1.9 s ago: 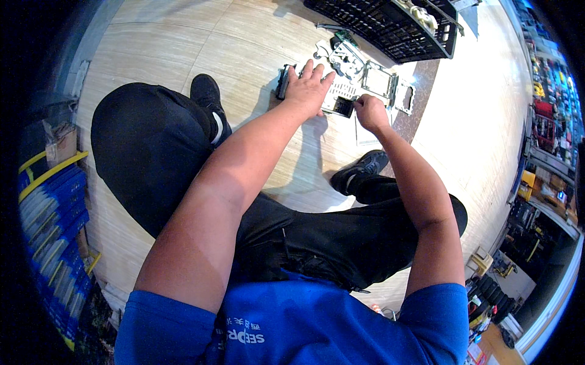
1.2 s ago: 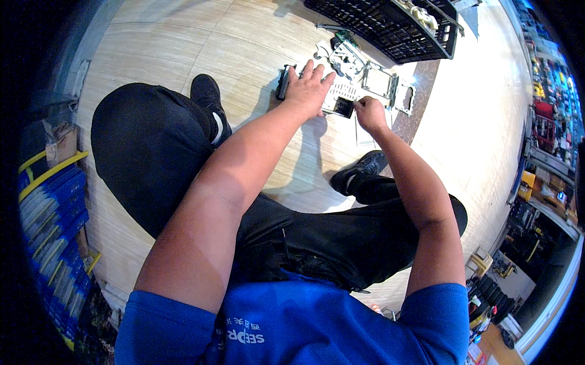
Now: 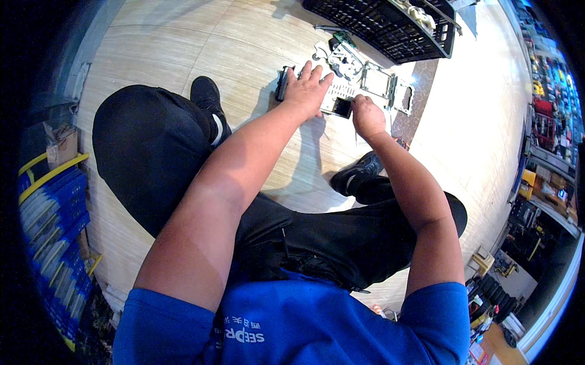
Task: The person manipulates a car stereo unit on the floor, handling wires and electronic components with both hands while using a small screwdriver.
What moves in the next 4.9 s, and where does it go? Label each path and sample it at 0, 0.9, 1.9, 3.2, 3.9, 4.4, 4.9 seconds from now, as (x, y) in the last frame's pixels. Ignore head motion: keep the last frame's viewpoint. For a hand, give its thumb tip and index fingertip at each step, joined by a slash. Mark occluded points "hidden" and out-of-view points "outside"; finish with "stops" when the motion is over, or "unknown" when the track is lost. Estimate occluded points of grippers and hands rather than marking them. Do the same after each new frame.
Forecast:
small screwdriver: (353, 100) (352, 101) (354, 102) (372, 107) (370, 108) stops
right hand: (357, 107)/(359, 105) (357, 108)/(358, 106) (357, 102)/(361, 107) (381, 110)/(380, 111) (379, 110)/(379, 111) (377, 109)/(378, 111) (374, 110)/(373, 108)

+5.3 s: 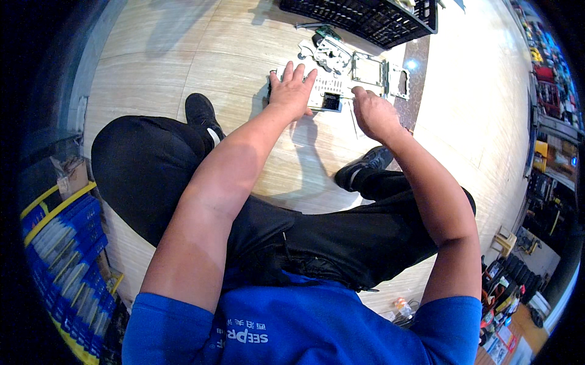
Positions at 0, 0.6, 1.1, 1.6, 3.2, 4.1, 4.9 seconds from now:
right hand: (357, 99)/(361, 97) (354, 97)/(356, 93) (359, 100)/(351, 87) (360, 98)/(353, 84) (357, 98)/(350, 89) stops

